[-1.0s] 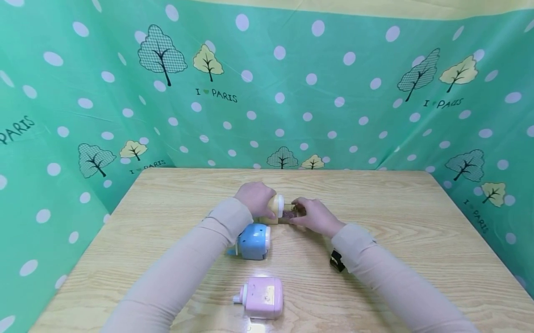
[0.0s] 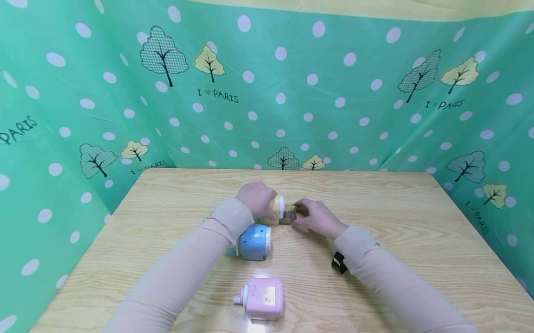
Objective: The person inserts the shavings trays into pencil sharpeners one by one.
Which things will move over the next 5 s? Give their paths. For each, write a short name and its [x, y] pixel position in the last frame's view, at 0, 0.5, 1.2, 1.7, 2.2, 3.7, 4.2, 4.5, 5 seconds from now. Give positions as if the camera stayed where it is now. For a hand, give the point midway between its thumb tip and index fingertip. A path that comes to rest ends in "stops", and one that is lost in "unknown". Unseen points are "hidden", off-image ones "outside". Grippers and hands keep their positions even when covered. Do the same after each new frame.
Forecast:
right hand: [290, 215] [289, 215] [286, 215] [284, 215] [283, 215] [277, 217] stops

